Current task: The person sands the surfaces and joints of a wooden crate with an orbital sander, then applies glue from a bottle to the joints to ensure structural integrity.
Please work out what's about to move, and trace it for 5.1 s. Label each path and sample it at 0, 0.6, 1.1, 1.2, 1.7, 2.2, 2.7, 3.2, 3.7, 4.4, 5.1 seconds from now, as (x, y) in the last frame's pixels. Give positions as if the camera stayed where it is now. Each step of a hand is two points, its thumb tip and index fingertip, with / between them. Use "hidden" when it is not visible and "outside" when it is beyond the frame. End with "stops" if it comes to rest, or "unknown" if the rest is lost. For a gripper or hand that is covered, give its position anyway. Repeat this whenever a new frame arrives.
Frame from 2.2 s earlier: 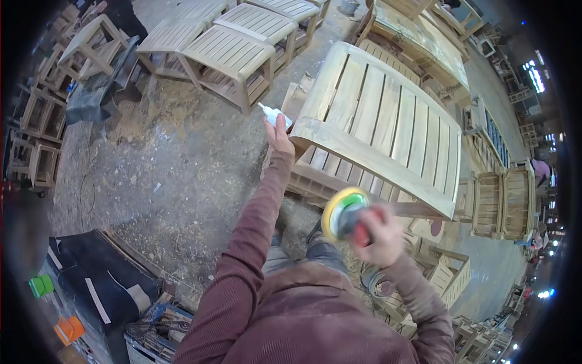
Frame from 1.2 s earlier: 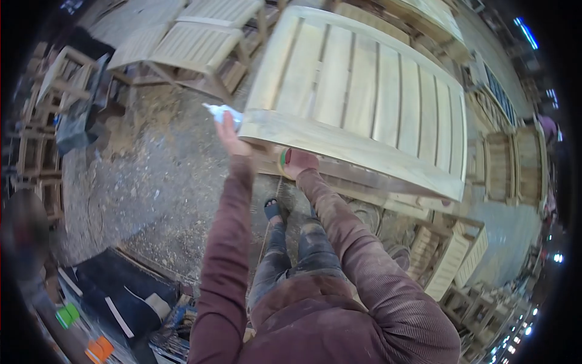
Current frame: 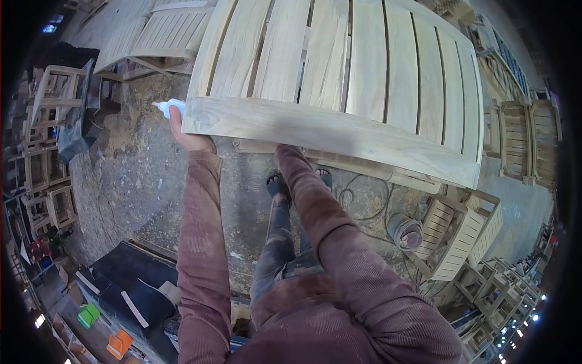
right hand: (261, 128)/(271, 116) (329, 148)/(336, 135) (300, 136)/(307, 125) (316, 138)/(323, 126) (320, 144)/(326, 133) (311, 143)/(317, 131) (307, 142)/(314, 131) (328, 142)/(333, 130) (253, 140)/(255, 123) (253, 145)/(261, 134) (322, 129)/(332, 119)

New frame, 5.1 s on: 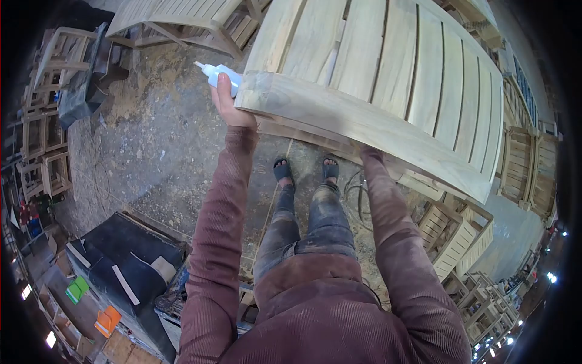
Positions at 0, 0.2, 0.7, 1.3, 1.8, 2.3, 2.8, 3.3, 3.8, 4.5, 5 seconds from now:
orbital sander with yellow pad: hidden hidden hidden hidden hidden hidden (390, 169) (383, 161) (395, 155) (383, 149) (411, 150)
small white glue bottle: (222, 78) (222, 78) (216, 78) (216, 76) (215, 79) (216, 77) (217, 75) (215, 72) (210, 72) (205, 71) (201, 79)
left hand: (215, 77)/(228, 71) (213, 77)/(226, 71) (209, 80)/(224, 69) (214, 78)/(227, 67) (212, 80)/(223, 69) (215, 79)/(227, 68) (217, 77)/(229, 65) (217, 75)/(233, 62) (215, 73)/(233, 60) (211, 73)/(228, 61) (205, 71)/(217, 62)
right hand: (353, 123)/(363, 115) (309, 116)/(321, 107) (354, 124)/(365, 118) (393, 144)/(400, 138) (398, 145)/(404, 139) (373, 135)/(382, 130) (402, 151)/(407, 148) (389, 158)/(401, 156) (402, 149)/(413, 152) (381, 149)/(392, 144) (377, 144)/(382, 136)

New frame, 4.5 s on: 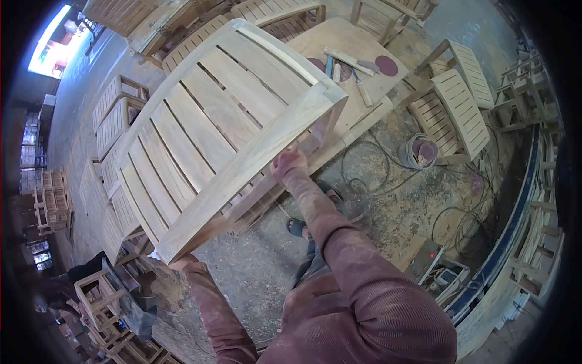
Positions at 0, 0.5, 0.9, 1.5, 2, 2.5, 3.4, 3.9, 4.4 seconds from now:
orbital sander with yellow pad: (279, 166) (292, 139) (303, 118) (319, 86) (290, 85) (292, 88) (303, 98) (294, 78) (305, 90)
small white glue bottle: (156, 255) (154, 262) (144, 218) (175, 179) (172, 183) stops
left hand: (158, 254)/(159, 239) (150, 259)/(153, 248) (145, 216)/(137, 215) (180, 176)/(164, 177) (174, 178)/(158, 181) stops
right hand: (278, 169)/(281, 154) (273, 169)/(272, 159) (275, 174)/(268, 162) (322, 95)/(322, 78) (276, 93)/(273, 81) (281, 99)/(276, 87) (310, 109)/(297, 101) (296, 88)/(288, 78) (308, 95)/(306, 79)

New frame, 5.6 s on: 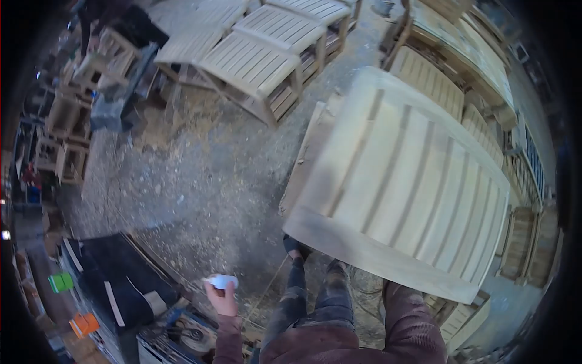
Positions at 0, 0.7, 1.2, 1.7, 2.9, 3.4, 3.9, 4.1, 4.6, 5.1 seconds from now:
orbital sander with yellow pad: hidden (363, 152) (403, 187) (322, 163) (380, 277) (488, 298) (492, 186) (448, 164) (372, 116) (453, 311)
small white glue bottle: (224, 282) (231, 262) (245, 262) (250, 261) (368, 314) (412, 307) (319, 222) (321, 224) (318, 225) (343, 245)
left hand: (227, 281)/(214, 275) (238, 266)/(228, 259) (251, 267)/(243, 260) (257, 268)/(248, 259) (368, 317)/(368, 301) (412, 304)/(403, 291) (336, 216)/(303, 204) (344, 215)/(307, 203) (340, 219)/(306, 206) (354, 238)/(335, 221)
right hand: (372, 240)/(381, 223) (361, 146)/(375, 138) (402, 181)/(412, 180) (320, 165)/(325, 150) (380, 288)/(393, 270) (483, 307)/(495, 299) (507, 181)/(510, 165) (470, 147)/(475, 127) (383, 92)/(388, 79) (459, 322)/(476, 304)

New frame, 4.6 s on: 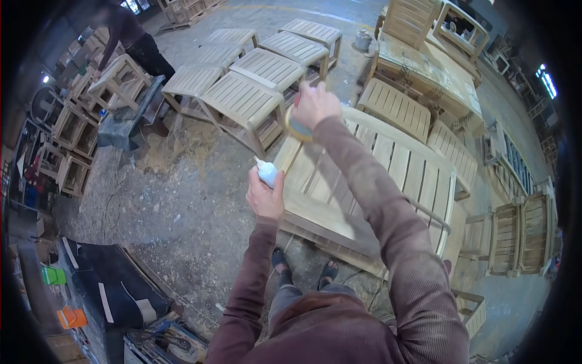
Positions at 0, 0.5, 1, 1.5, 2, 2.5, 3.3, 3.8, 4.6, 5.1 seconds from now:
slatted wooden bench: (368, 187) (368, 187) (368, 187) (368, 187) (368, 187) (368, 187) (368, 187) (368, 187) (368, 187) (358, 175)
orbital sander with yellow pad: (301, 120) (378, 238) (430, 262) (413, 248) stops
small white glue bottle: (266, 172) (276, 181) (413, 247) (427, 276) (441, 284) (426, 258) (420, 259) stops
left hand: (281, 172)/(262, 167) (289, 181)/(278, 173) (418, 256)/(415, 234) (430, 283)/(434, 265) (437, 292)/(449, 273) (420, 289)/(429, 270) (406, 287)/(411, 272) (406, 269)/(409, 257) (330, 175)/(310, 152) (286, 121)/(286, 131)
right hand: (300, 105)/(306, 98) (388, 247)/(396, 226) (430, 266)/(441, 258) (409, 257)/(420, 247) (443, 292)/(449, 273) (423, 259)/(429, 254) (435, 262)/(441, 257) (409, 275)/(415, 262) (440, 259)/(432, 253) (457, 237)/(443, 245)

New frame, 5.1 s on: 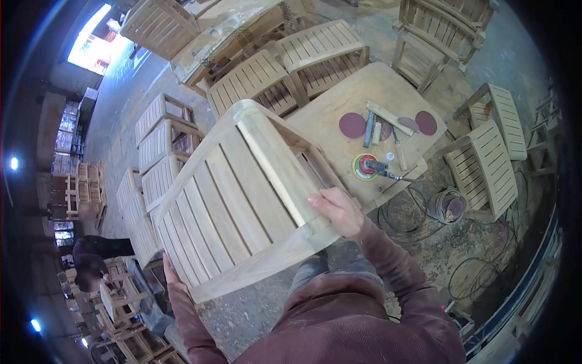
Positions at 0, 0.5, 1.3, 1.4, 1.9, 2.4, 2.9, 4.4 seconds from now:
slatted wooden bench: (246, 200) (236, 197) (232, 211) (233, 207) (222, 212) (235, 215) (246, 216) (241, 203)
left hand: (165, 255)/(177, 250) (179, 282)/(167, 259) (204, 313)/(147, 296) (204, 313)/(148, 296) (197, 308)/(150, 305) (197, 307)/(169, 300) (207, 311)/(185, 306) (135, 242)/(129, 223)
right hand: (310, 197)/(318, 209) (180, 293)/(204, 281) (336, 238)/(345, 191) (353, 219)/(364, 175) (253, 351)/(202, 312) (314, 269)/(299, 239) (366, 179)/(364, 164) (362, 165)/(322, 171)

